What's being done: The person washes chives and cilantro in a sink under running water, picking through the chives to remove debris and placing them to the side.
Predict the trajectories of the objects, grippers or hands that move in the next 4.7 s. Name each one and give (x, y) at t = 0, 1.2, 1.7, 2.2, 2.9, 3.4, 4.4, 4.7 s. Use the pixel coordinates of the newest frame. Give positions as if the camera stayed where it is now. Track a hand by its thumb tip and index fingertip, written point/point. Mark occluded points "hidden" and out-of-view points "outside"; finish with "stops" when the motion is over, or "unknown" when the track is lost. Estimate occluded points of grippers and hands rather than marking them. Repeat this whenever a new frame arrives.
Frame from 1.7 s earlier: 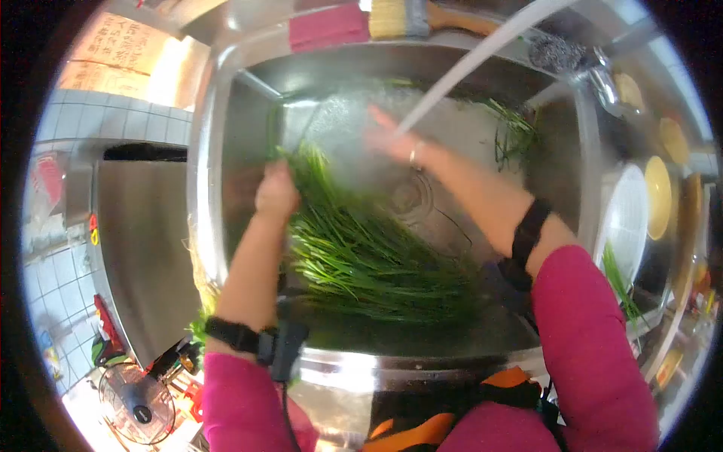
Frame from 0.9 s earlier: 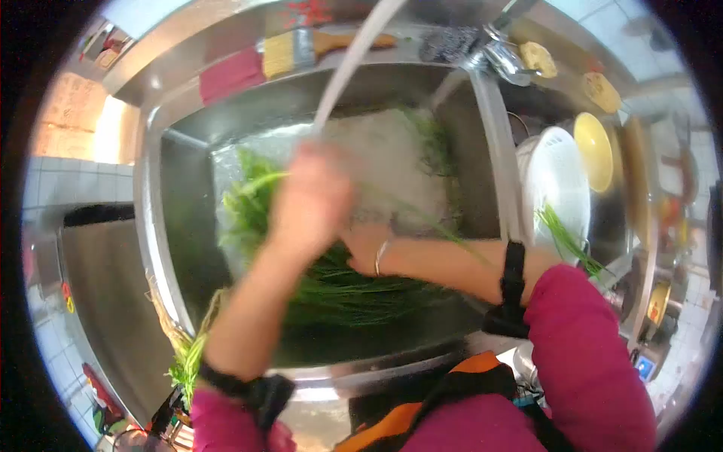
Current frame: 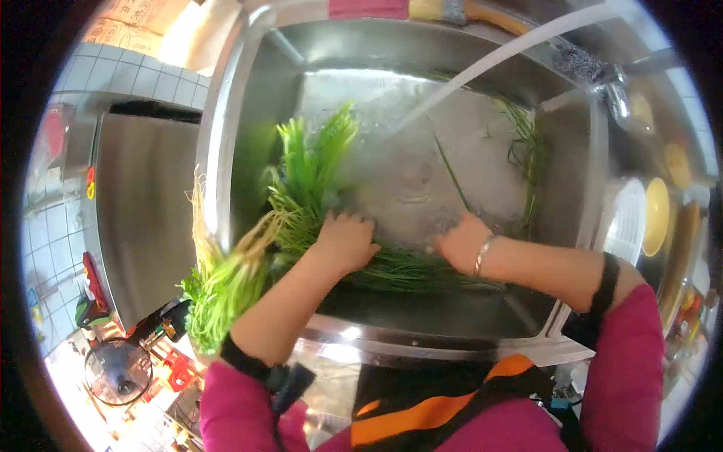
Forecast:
large bunch of green chives: (339, 243) (360, 235) (360, 235) (360, 235) (363, 223) (394, 227) stops
small handful of chive stalks: (450, 172) (474, 171) (497, 176) (639, 177) (467, 165) (455, 161) (513, 174) (509, 177)
left hand: (376, 246)/(366, 225) (417, 160)/(419, 158) (401, 116)/(410, 117) (538, 198)/(530, 191) (384, 233)/(379, 214) (367, 155)/(367, 152) (467, 148)/(463, 147) (459, 149)/(460, 152)
right hand: (451, 242)/(446, 237) (448, 125)/(433, 122) (456, 131)/(453, 140) (616, 136)/(602, 119) (405, 121)/(414, 126) (419, 115)/(424, 123) (485, 125)/(484, 124) (473, 140)/(469, 131)

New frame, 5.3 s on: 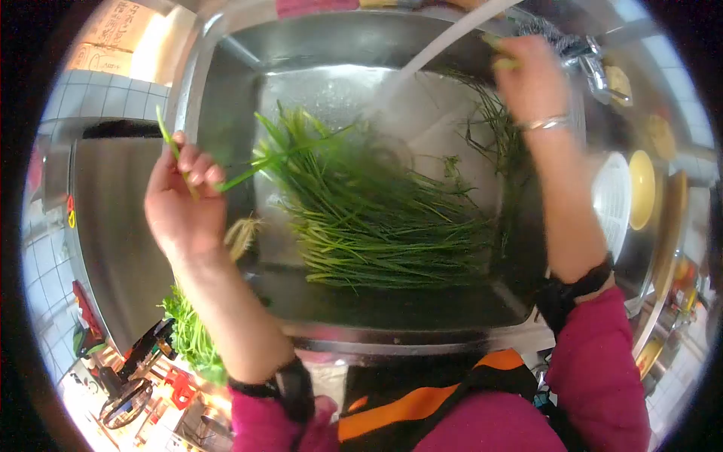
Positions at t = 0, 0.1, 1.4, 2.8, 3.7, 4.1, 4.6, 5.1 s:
large bunch of green chives: (361, 220) (361, 220) (335, 247) (369, 250) stops
small handful of chive stalks: (511, 107) (464, 128) (426, 163) (470, 161) (438, 172) (423, 181) (450, 158) (465, 157)
left hand: (181, 149)/(193, 134) (168, 152)/(181, 133) (368, 243)/(377, 230) (406, 154)/(408, 140) (326, 184)/(333, 182) (390, 175)/(391, 173) (367, 175)/(364, 179) (385, 171)/(393, 168)
right hand: (500, 70)/(497, 51) (453, 88)/(445, 72) (370, 140)/(367, 133) (448, 123)/(436, 115) (403, 154)/(404, 160) (392, 160)/(390, 161) (421, 147)/(420, 139) (468, 145)/(465, 134)

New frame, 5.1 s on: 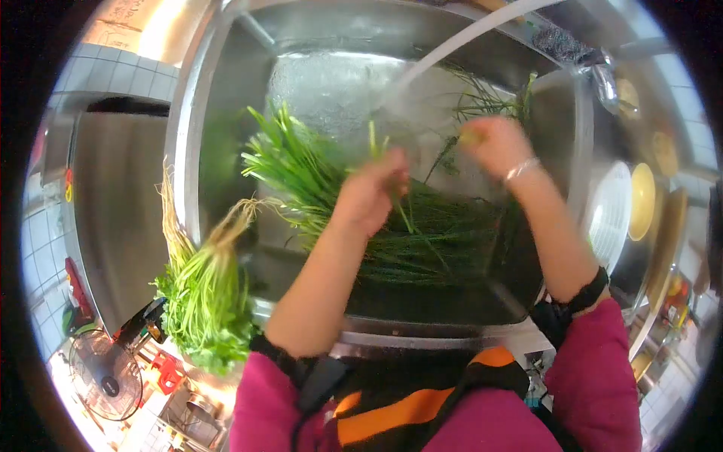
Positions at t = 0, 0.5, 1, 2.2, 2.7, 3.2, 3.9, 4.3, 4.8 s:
small handful of chive stalks: (474, 153) (481, 141) (487, 132) (435, 169) (467, 169) (426, 161) (453, 137) (421, 160) (472, 123)
left hand: (396, 159)/(403, 157) (285, 121)/(292, 115) (331, 142)/(338, 143) (360, 143)/(356, 138) (345, 137)/(346, 134) (356, 140)/(355, 132) (369, 149)/(366, 143) (371, 149)/(370, 144) (370, 150)/(372, 145)
right hand: (478, 141)/(476, 130) (365, 187)/(355, 179) (467, 99)/(463, 93) (379, 149)/(384, 151) (424, 154)/(424, 156) (370, 141)/(377, 139) (419, 75)/(430, 70) (367, 138)/(376, 135) (444, 61)/(456, 54)

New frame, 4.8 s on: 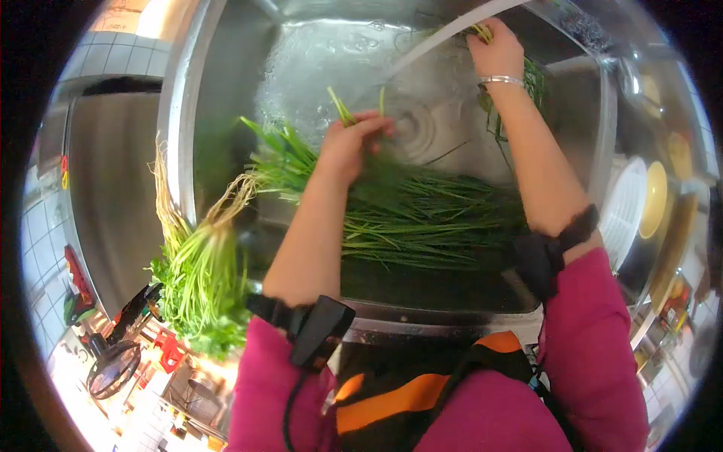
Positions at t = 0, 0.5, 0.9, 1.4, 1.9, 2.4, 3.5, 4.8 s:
large bunch of green chives: (382, 212) (382, 212) (382, 212) (382, 212) (382, 212) (365, 210) (341, 214) (341, 214)
small handful of chive stalks: (493, 99) (435, 127) (473, 89) (407, 128) (489, 102) (439, 125) (461, 153) (457, 147)
left hand: (382, 121)/(384, 116) (392, 130)/(396, 130) (395, 140)/(396, 136) (384, 121)/(398, 121) (404, 138)/(411, 145) (426, 234)/(439, 220) (329, 107)/(321, 103) (397, 126)/(399, 124)
right hand: (465, 32)/(479, 26) (387, 83)/(394, 89) (474, 22)/(466, 31) (358, 117)/(375, 111) (504, 55)/(502, 60) (383, 125)/(389, 119) (422, 110)/(418, 110) (410, 101)/(416, 106)

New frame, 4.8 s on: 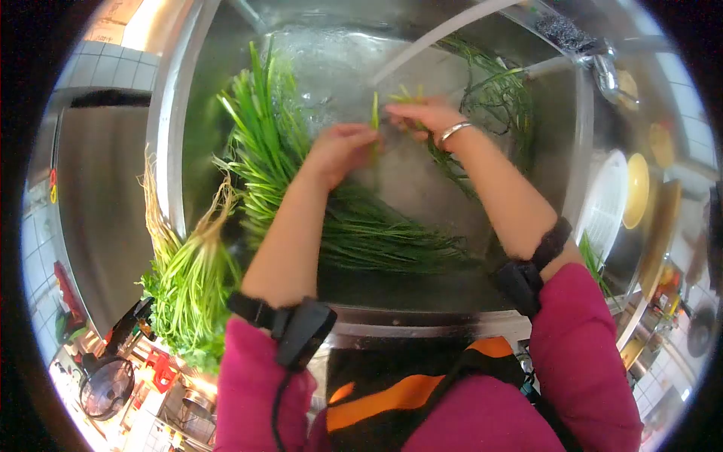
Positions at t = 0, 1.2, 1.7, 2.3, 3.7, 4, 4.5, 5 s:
large bunch of green chives: (333, 220) (316, 209) (333, 215) (330, 212) (340, 223) stops
small handful of chive stalks: (438, 153) (403, 143) (432, 155) (411, 158) (513, 127) (536, 136) (419, 153) (634, 150)
left hand: (379, 135)/(381, 133) (303, 110)/(296, 108) (349, 118)/(347, 118) (310, 109)/(296, 106) (346, 137)/(349, 134) (351, 119)/(354, 117) (363, 130)/(359, 131) (357, 131)/(357, 130)
right hand: (391, 110)/(397, 115) (369, 88)/(371, 94) (391, 98)/(397, 99) (368, 127)/(374, 127) (489, 74)/(495, 81) (492, 81)/(486, 83) (367, 102)/(377, 105) (648, 84)/(633, 78)

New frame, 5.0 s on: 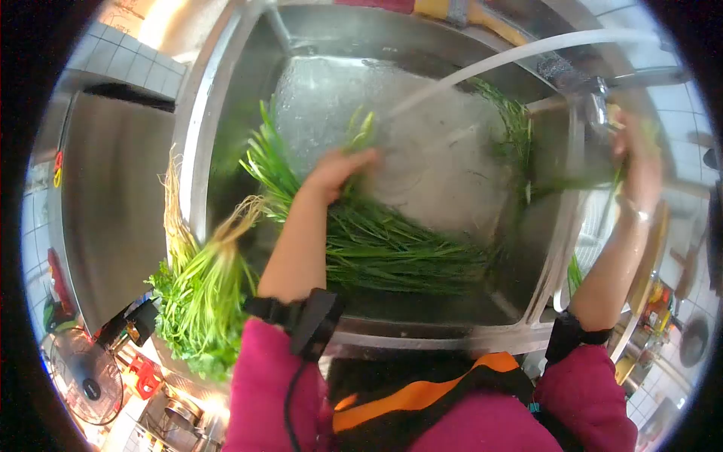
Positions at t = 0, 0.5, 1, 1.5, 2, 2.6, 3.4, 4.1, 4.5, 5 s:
small handful of chive stalks: (616, 179) (415, 169) (445, 171) (429, 184) (435, 173) (562, 189) (559, 179) (464, 174) (462, 180) (476, 160)
left hand: (375, 158)/(373, 157) (373, 156)/(375, 155) (365, 157)/(367, 159) (376, 156)/(379, 161) (382, 166)/(386, 160) (385, 163)/(390, 161) (379, 158)/(381, 157) (384, 158)/(387, 156) (375, 157)/(382, 147) (378, 148)/(386, 146)
right hand: (630, 121)/(618, 116) (376, 120)/(381, 126) (423, 119)/(422, 116) (405, 141)/(404, 144) (424, 120)/(423, 127) (545, 135)/(542, 141) (548, 121)/(554, 92) (423, 147)/(433, 135) (445, 130)/(436, 134) (443, 116)/(447, 120)

